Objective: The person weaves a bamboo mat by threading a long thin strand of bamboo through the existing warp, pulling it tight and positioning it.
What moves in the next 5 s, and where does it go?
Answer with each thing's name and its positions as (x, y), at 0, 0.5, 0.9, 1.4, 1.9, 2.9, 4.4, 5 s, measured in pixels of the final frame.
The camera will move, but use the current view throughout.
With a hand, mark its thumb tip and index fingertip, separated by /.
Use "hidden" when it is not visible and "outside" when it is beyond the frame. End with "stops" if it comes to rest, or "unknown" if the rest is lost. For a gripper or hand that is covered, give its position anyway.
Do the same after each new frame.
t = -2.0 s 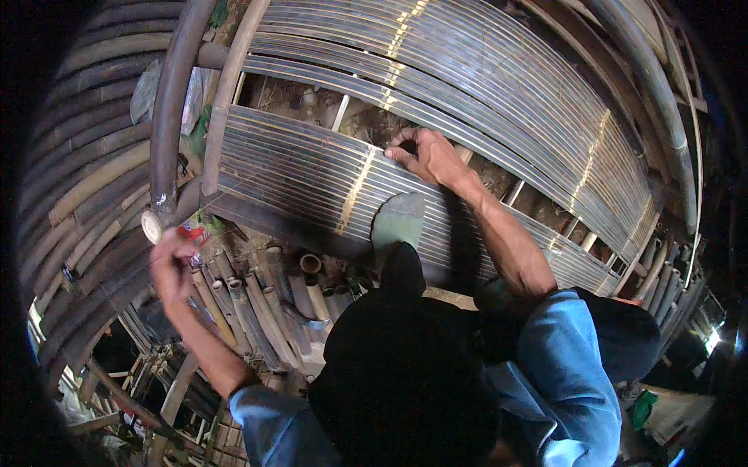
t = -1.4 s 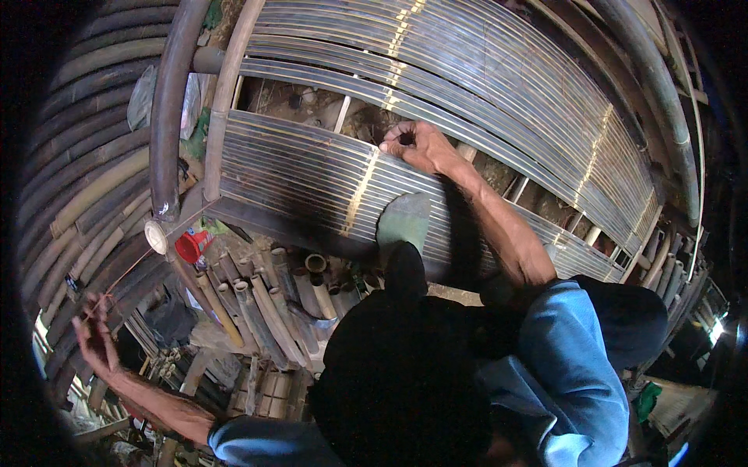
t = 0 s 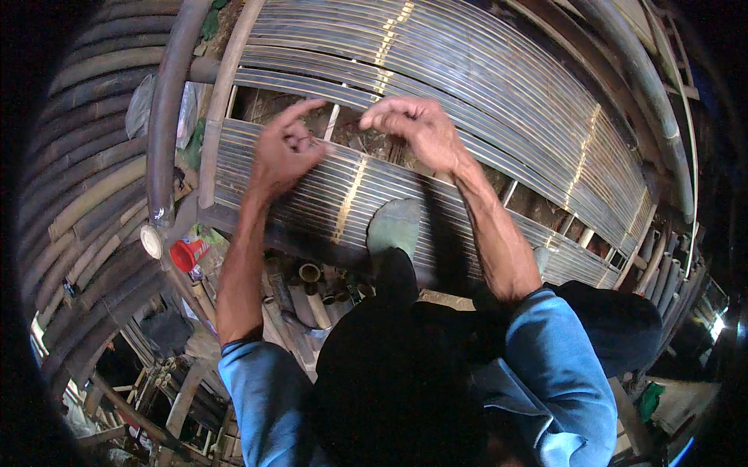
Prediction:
thin reddish-brown strand: (345, 126) (315, 132) (396, 106) (372, 109) (335, 149) (326, 138) (314, 157) (314, 151)
left hand: (321, 149)/(318, 101) (288, 139)/(291, 128) (341, 195)/(313, 178) (277, 329)/(275, 321) (135, 279)/(51, 146) (154, 408)/(145, 419) (277, 195)/(289, 206) (266, 161)/(293, 178)
right hand: (373, 127)/(362, 131) (318, 146)/(301, 107) outside/(440, 8) outside/(498, 10) (432, 37)/(413, 45) (487, 4)/(479, 13) (331, 163)/(329, 146) (329, 154)/(334, 133)

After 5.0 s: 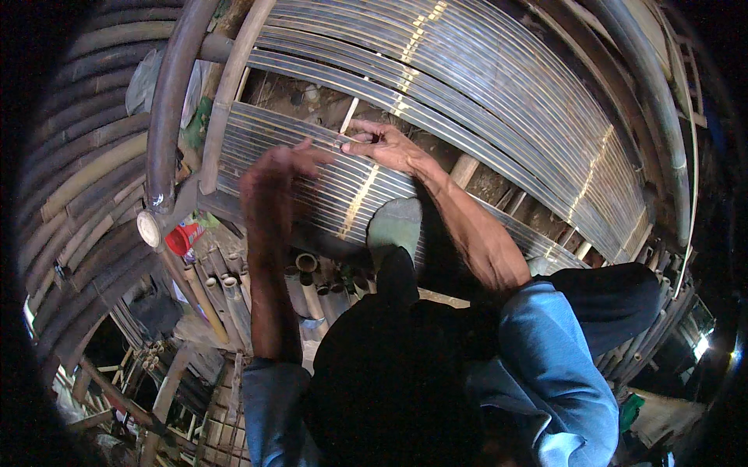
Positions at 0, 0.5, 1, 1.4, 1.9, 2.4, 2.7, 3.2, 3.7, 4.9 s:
thin reddish-brown strand: (331, 145) (309, 148) (322, 179) (269, 188) hidden hidden hidden hidden hidden hidden
thin reddish-brown strand: hidden hidden hidden hidden hidden (497, 229) (498, 226) (490, 243) (495, 246) (612, 228)
left hand: (285, 155)/(310, 174) (230, 158)/(246, 180) (274, 230)/(292, 234) (264, 238)/(270, 235) (318, 146)/(297, 123) (469, 214)/(457, 214) (491, 233)/(478, 224) (480, 236)/(470, 230) (503, 258)/(495, 268) (550, 209)/(545, 212)
right hand: (343, 148)/(348, 126) (360, 161)/(367, 133) (323, 139)/(324, 130) (227, 131)/(227, 112) (589, 175)/(585, 160) (514, 224)/(516, 218) (510, 223)/(509, 213) (498, 232)/(497, 227) (500, 239)/(501, 229) (660, 240)/(645, 234)

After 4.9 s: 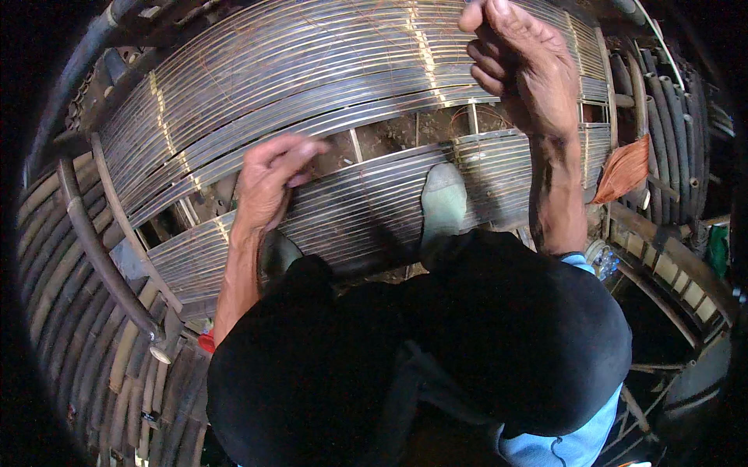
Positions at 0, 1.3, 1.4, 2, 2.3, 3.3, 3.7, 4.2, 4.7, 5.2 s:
thin reddish-brown strand: (392, 82) (367, 131) (355, 143) (363, 149) (365, 152) (366, 146) (370, 142) (375, 145) (382, 144) (365, 164)
left hand: (312, 149)/(326, 150) (301, 169)/(302, 166) (306, 169)/(303, 170) (350, 154)/(348, 161) (350, 161)/(348, 168) (361, 162)/(360, 163) (348, 159)/(350, 155) (348, 153)/(351, 127) (357, 148)/(360, 132) (330, 157)/(327, 155)
right hand: (495, 2)/(461, 27) (412, 123)/(413, 129) (397, 140)/(397, 139) (365, 149)/(357, 147) (371, 147)/(377, 152) (376, 147)/(375, 147) (387, 139)/(387, 135) (392, 143)/(393, 142) (397, 137)/(394, 139) (380, 151)/(375, 139)

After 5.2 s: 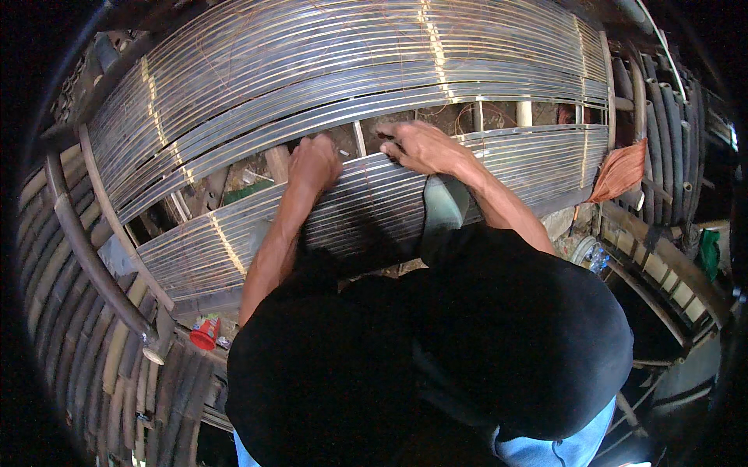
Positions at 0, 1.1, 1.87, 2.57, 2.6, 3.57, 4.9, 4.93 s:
thin reddish-brown strand: (367, 158) (362, 151) (361, 162) (364, 168) (364, 168) (341, 199) (373, 17) (373, 17)
left hand: (330, 150)/(326, 147) (359, 152)/(354, 124) (343, 174)/(338, 154) (336, 176)/(336, 157) (336, 176)/(335, 157) (325, 192)/(321, 187) (300, 248)/(315, 228) (295, 251)/(310, 229)
right hand: (384, 145)/(379, 132) (372, 149)/(373, 146) (368, 150)/(366, 155) (382, 152)/(386, 151) (381, 152)/(386, 150) (349, 200)/(353, 193) (443, 55)/(462, 45) (447, 53)/(467, 43)

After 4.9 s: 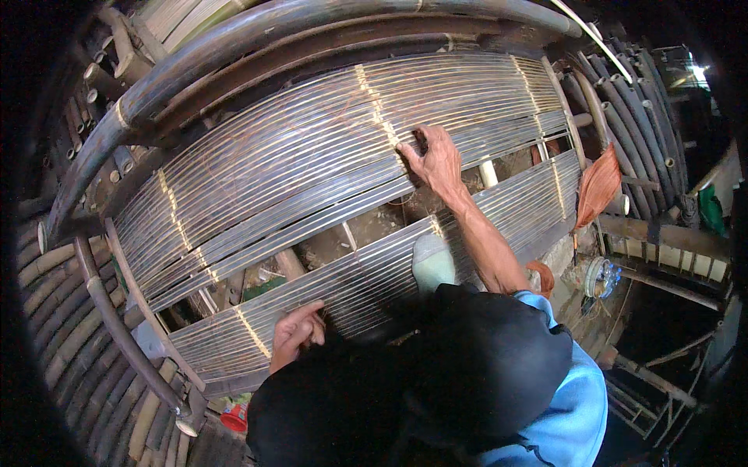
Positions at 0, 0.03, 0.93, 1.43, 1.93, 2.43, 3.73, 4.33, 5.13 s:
thin reddish-brown strand: (339, 128) (339, 128) (303, 140) (264, 109) (164, 135) (239, 153) (300, 203) (261, 229) (252, 254)
left hand: (314, 330)/(323, 313) (310, 332)/(320, 315) (296, 183)/(278, 165) (177, 161)/(184, 164) unknown
right hand: (402, 148)/(416, 133) (406, 144)/(420, 129) (314, 146)/(311, 139) (360, 59)/(353, 60) (269, 169)/(255, 163) (384, 43)/(385, 52) (387, 64)/(391, 64) (309, 183)/(305, 171) (318, 152)/(315, 148)

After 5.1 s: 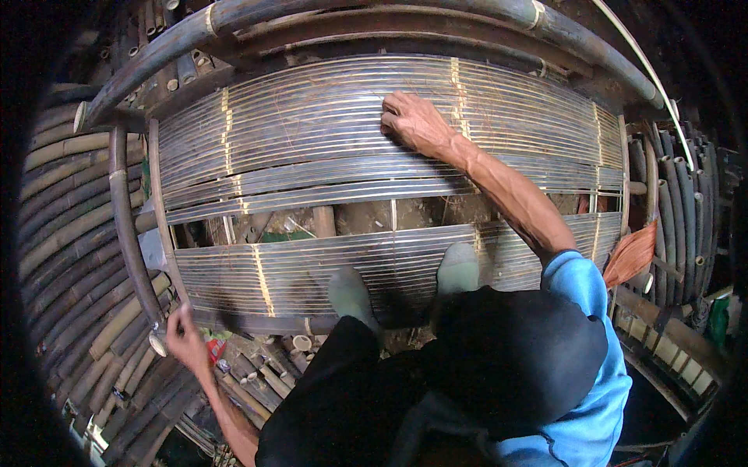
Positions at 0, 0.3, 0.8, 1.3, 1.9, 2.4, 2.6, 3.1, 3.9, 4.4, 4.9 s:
thin reddish-brown strand: (292, 198) (348, 172) (367, 144) (335, 135) (377, 107) (383, 110) (399, 102) (406, 97) (378, 210) (380, 212) (373, 216)
left hand: (184, 311)/(188, 313) (332, 203)/(324, 202) (170, 234)/(171, 247) (243, 183)/(241, 190) (178, 183)/(179, 201) (373, 132)/(356, 147) (281, 146)/(276, 163) (293, 150)/(302, 146) (371, 207)/(366, 201) (357, 208)/(365, 206) (362, 209)/(372, 208)
right hand: (392, 124)/(389, 119) (368, 169)/(375, 166) (517, 88)/(514, 92) (421, 119)/(420, 104) (522, 73)/(521, 74) (411, 100)/(414, 92) (489, 83)/(485, 84) (514, 58)/(519, 84) (379, 229)/(396, 225) (400, 196)/(394, 189) (377, 218)/(375, 220)

